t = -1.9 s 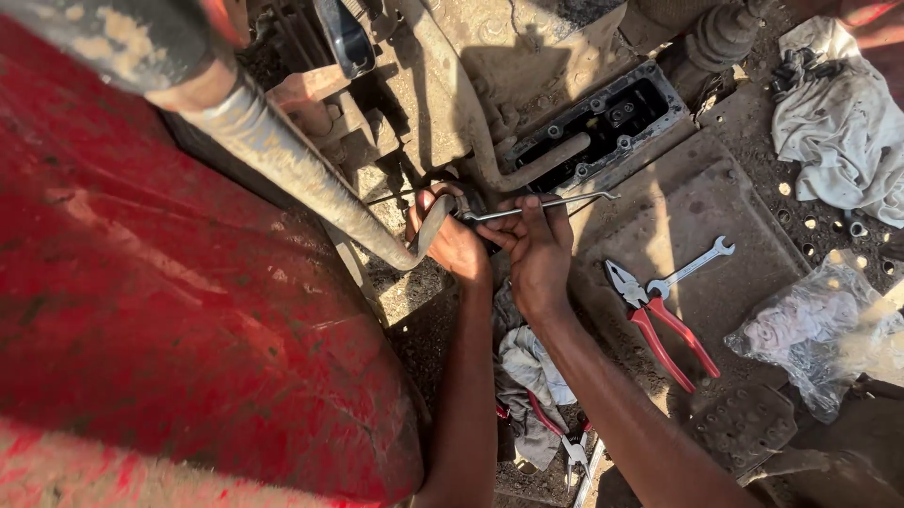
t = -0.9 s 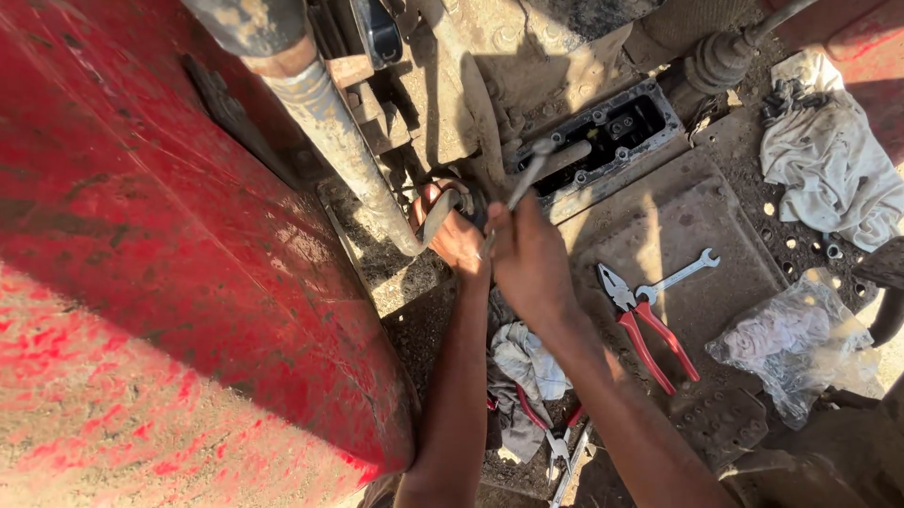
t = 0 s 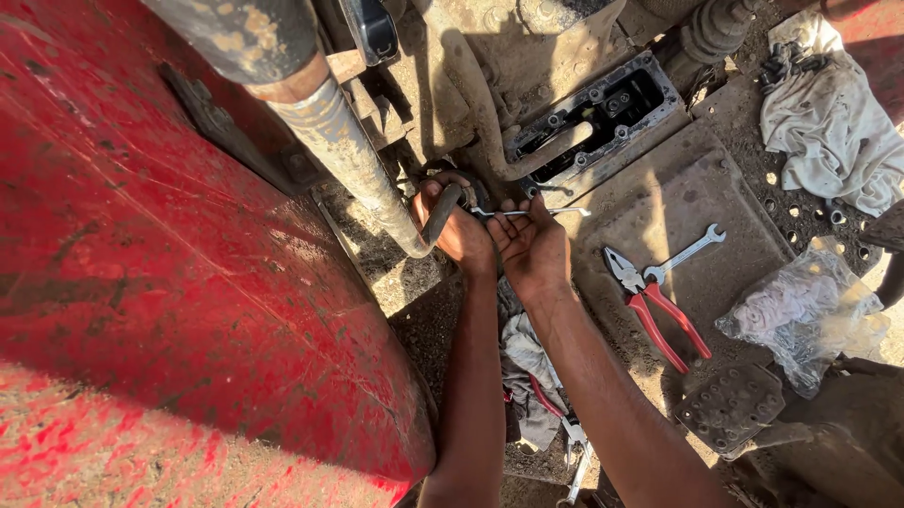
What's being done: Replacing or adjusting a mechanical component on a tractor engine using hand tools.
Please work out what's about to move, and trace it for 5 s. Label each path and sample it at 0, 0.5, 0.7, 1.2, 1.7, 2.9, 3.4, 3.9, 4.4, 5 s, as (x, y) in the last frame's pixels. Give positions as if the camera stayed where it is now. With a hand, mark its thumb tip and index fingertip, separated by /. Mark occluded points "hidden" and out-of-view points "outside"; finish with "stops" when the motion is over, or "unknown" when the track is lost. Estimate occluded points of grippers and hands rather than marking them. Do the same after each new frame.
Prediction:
silver offset ring spanner: (531, 212) (517, 217) (528, 203) (532, 204) (433, 186) (526, 211) (427, 182) (565, 189) (532, 205) (415, 176)
bent metal lever with black grip: (332, 137) (339, 133) (341, 135) (348, 141) (347, 141) (341, 135) (327, 136) (337, 125) (343, 124) (278, 137)
left hand: (428, 183)/(462, 185) (428, 184)/(464, 188) (428, 183)/(461, 189) (432, 182)/(463, 190) (444, 192)/(454, 191) (438, 181)/(463, 184) (445, 217)/(450, 200) (434, 175)/(466, 177) (436, 175)/(470, 179) (449, 194)/(461, 185)
right hand: (544, 196)/(526, 206) (528, 204)/(518, 209) (539, 195)/(523, 202) (533, 196)/(520, 200) (452, 218)/(451, 188) (540, 200)/(528, 207) (437, 203)/(447, 187) (567, 168)/(543, 187) (552, 188)/(539, 198) (436, 203)/(441, 172)

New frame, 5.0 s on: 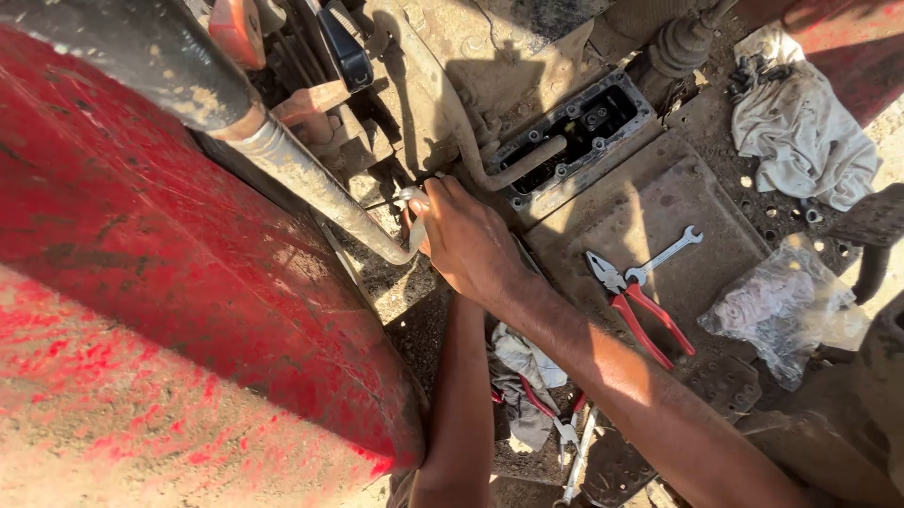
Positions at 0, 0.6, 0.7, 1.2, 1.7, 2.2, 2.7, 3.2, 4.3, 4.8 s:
silver offset ring spanner: (415, 198) (530, 218) (518, 225) (519, 228) (491, 203) (497, 202) hidden hidden hidden hidden
bent metal lever with black grip: (290, 167) (332, 142) (336, 141) (344, 160) (299, 190) (312, 147) (319, 150) (323, 164) (289, 149) (294, 160)
left hand: (449, 213)/(460, 204) (427, 205)/(431, 198) (427, 203)/(435, 197) (419, 207)/(456, 207) (433, 208)/(454, 213) (428, 208)/(449, 202) (432, 211)/(436, 193) (441, 215)/(432, 201) (422, 213)/(428, 201) (443, 210)/(420, 193)
right hand: (435, 221)/(439, 193) (542, 204)/(526, 217) (539, 209)/(527, 219) (534, 215)/(522, 227) (494, 198)/(490, 207) (482, 226)/(496, 222) (472, 240)/(478, 223) (459, 215)/(451, 198) (457, 205)/(448, 195) (464, 208)/(454, 197)

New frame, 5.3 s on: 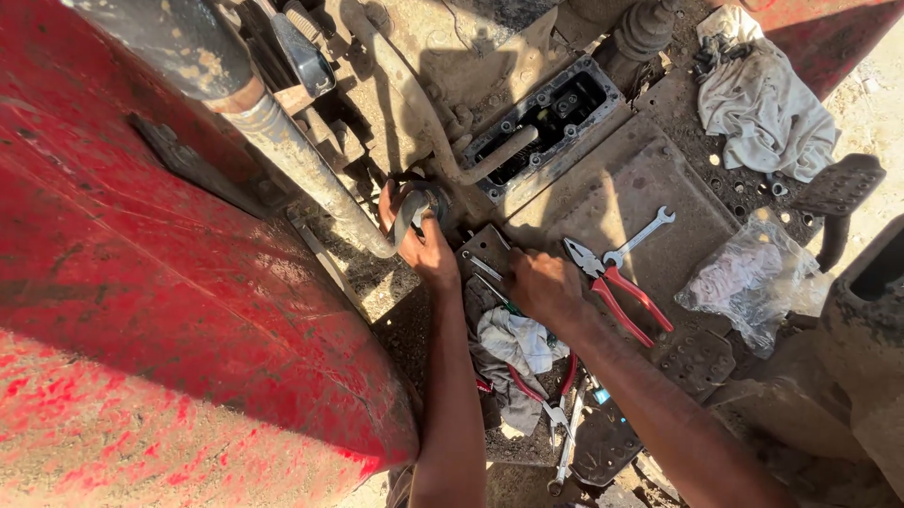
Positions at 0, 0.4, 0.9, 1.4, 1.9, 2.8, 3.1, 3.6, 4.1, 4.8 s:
silver offset ring spanner: (492, 272) (492, 272) (493, 271) (503, 285) (467, 246) (476, 229) (479, 236) (469, 199) (506, 204) (476, 186)
bent metal lever with black grip: (282, 144) (284, 140) (292, 126) (311, 123) (319, 119) (342, 102) (369, 87) (368, 86) (370, 76) (339, 70)
left hand: (422, 214)/(408, 186) (416, 219)/(402, 189) (400, 222)/(392, 187) (397, 212)/(395, 183) (397, 212)/(386, 183) (412, 212)/(419, 195) (431, 217)/(428, 204) (422, 216)/(420, 196) (423, 209)/(423, 192) (423, 212)/(415, 189)
right hand: (505, 277)/(518, 264) (516, 276)/(523, 266) (500, 284)/(511, 264) (483, 288)/(473, 274) (473, 245)/(474, 239) (462, 243)/(454, 224) (468, 242)/(460, 230) (474, 235)/(475, 226) (467, 216)/(456, 206) (469, 231)/(468, 227)

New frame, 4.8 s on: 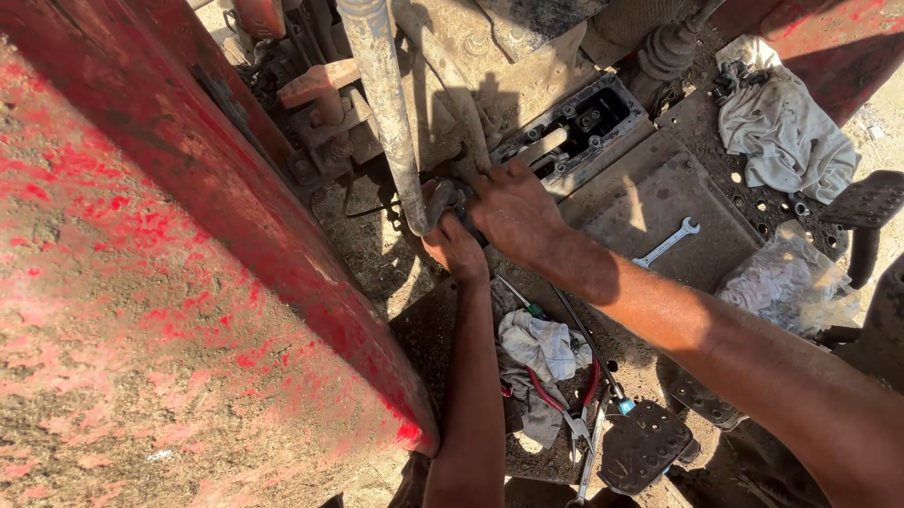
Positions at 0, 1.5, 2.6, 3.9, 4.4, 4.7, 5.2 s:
silver offset ring spanner: (506, 175) (522, 204) (539, 193) (522, 188) (524, 184) (481, 197) (517, 200)
bent metal lever with black grip: (379, 71) (374, 83) (376, 81) (375, 60) (389, 97) (411, 91) (414, 94)
left hand: (447, 208)/(440, 187) (440, 206)/(440, 189) (435, 204)/(434, 184) (445, 202)/(437, 186) (443, 201)/(440, 185) (448, 206)/(451, 196) (449, 205)/(454, 200)
right hand: (494, 223)/(493, 220) (487, 222)/(479, 207) (496, 226)/(484, 216) (519, 176)/(504, 191) (500, 178)/(490, 200) (461, 193)/(474, 202) (526, 188)/(507, 199)

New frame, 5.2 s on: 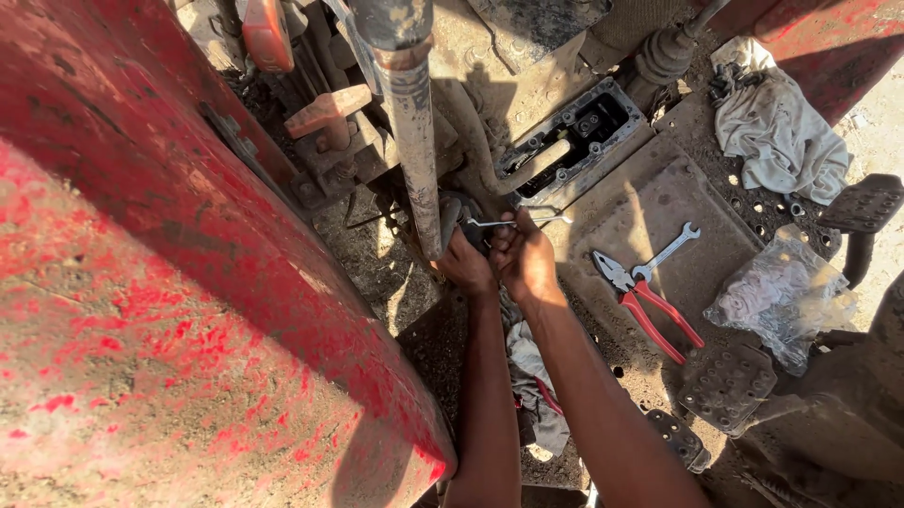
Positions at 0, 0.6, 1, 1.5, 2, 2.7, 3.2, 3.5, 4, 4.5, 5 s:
silver offset ring spanner: (517, 222) (491, 217) (534, 227) (486, 226) (532, 217) (476, 224) (488, 225) (497, 223) (520, 239) (520, 222) (479, 225)
bent metal lever with black grip: (410, 113) (403, 111) (389, 116) (389, 108) (388, 116) (382, 109) (385, 115) (391, 115) stops
right hand: (526, 210)/(508, 222) (498, 208)/(491, 220) (535, 210)/(509, 228) (465, 223)/(472, 225) (529, 203)/(501, 225) (460, 222)/(466, 228) (475, 222)/(478, 233) (481, 218)/(479, 230) (522, 223)/(508, 232) (502, 212)/(489, 230) (472, 221)/(477, 229)

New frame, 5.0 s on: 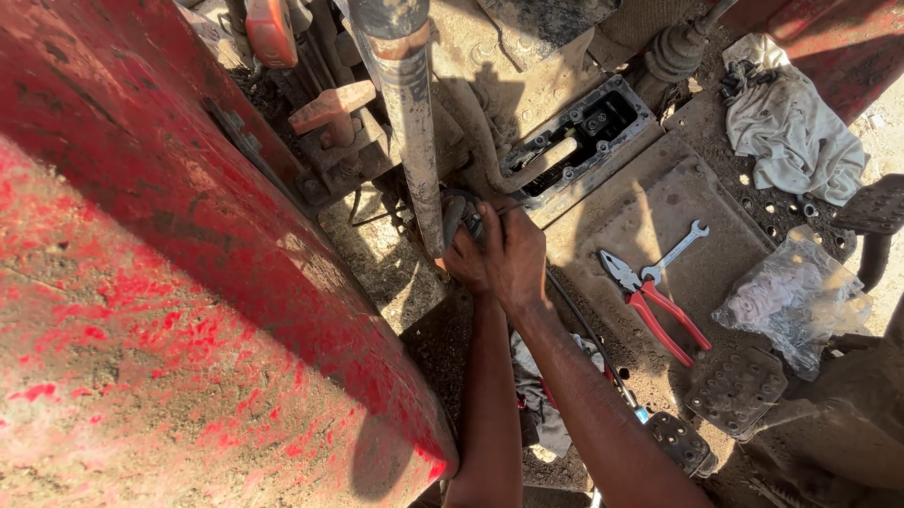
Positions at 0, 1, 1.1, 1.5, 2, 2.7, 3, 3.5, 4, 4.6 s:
silver offset ring spanner: (492, 213) (503, 216) (496, 219) (509, 216) (496, 211) (542, 210) (482, 230) (532, 217) (476, 238) (517, 203)
bent metal lever with black grip: (410, 106) (396, 104) (397, 105) (398, 119) (386, 112) (384, 131) (383, 121) (380, 140) (391, 115) (383, 117)
left hand: (457, 226)/(465, 224) (458, 224)/(447, 217) (456, 226)/(446, 216) (450, 222)/(445, 203) (451, 226)/(448, 215) (447, 230)/(447, 217) (459, 226)/(445, 221) (447, 233)/(443, 214) (465, 227)/(451, 223) (440, 227)/(433, 213)
right hand: (485, 208)/(490, 217) (485, 212)/(486, 219) (475, 216)/(480, 220) (525, 193)/(505, 210) (493, 204)/(481, 218) (517, 204)/(499, 223) (467, 225)/(473, 224) (529, 205)/(506, 223) (463, 231)/(471, 230) (517, 192)/(489, 209)

